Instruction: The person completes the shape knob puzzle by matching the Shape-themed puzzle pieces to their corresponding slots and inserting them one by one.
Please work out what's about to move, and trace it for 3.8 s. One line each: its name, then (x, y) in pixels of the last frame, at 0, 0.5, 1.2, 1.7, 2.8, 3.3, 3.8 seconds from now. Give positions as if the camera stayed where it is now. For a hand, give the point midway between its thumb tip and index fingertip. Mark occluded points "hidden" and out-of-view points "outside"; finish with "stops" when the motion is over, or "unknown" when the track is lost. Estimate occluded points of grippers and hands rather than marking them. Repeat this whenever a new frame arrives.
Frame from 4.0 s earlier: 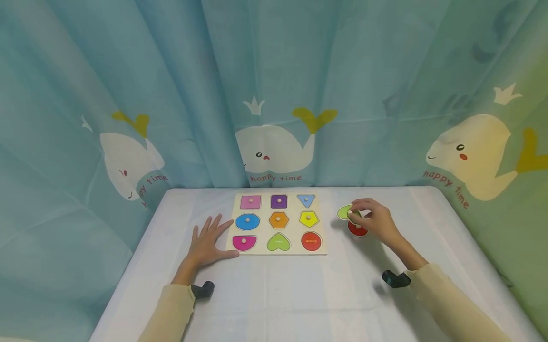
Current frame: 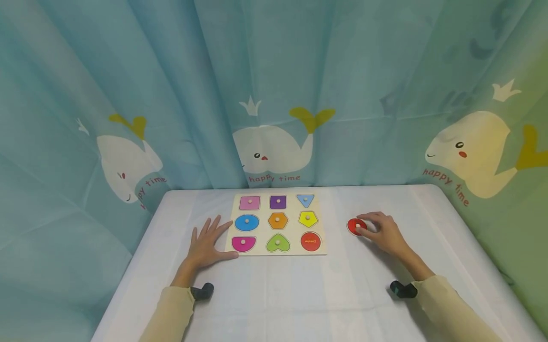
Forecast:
red circle puzzle piece: (357, 226) (357, 227) (356, 227) (357, 226) (350, 220) (333, 219) (326, 221)
right hand: (358, 225) (359, 228) (360, 229) (360, 228) (353, 220) (335, 219) (327, 222)

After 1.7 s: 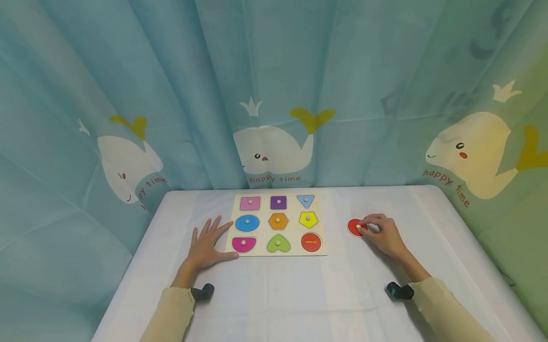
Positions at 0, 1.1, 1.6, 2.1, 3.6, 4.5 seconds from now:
red circle puzzle piece: (357, 227) (351, 221) (334, 220) (327, 222) (312, 240) (310, 241)
right hand: (360, 229) (353, 221) (336, 219) (328, 223) (312, 243) (311, 243)

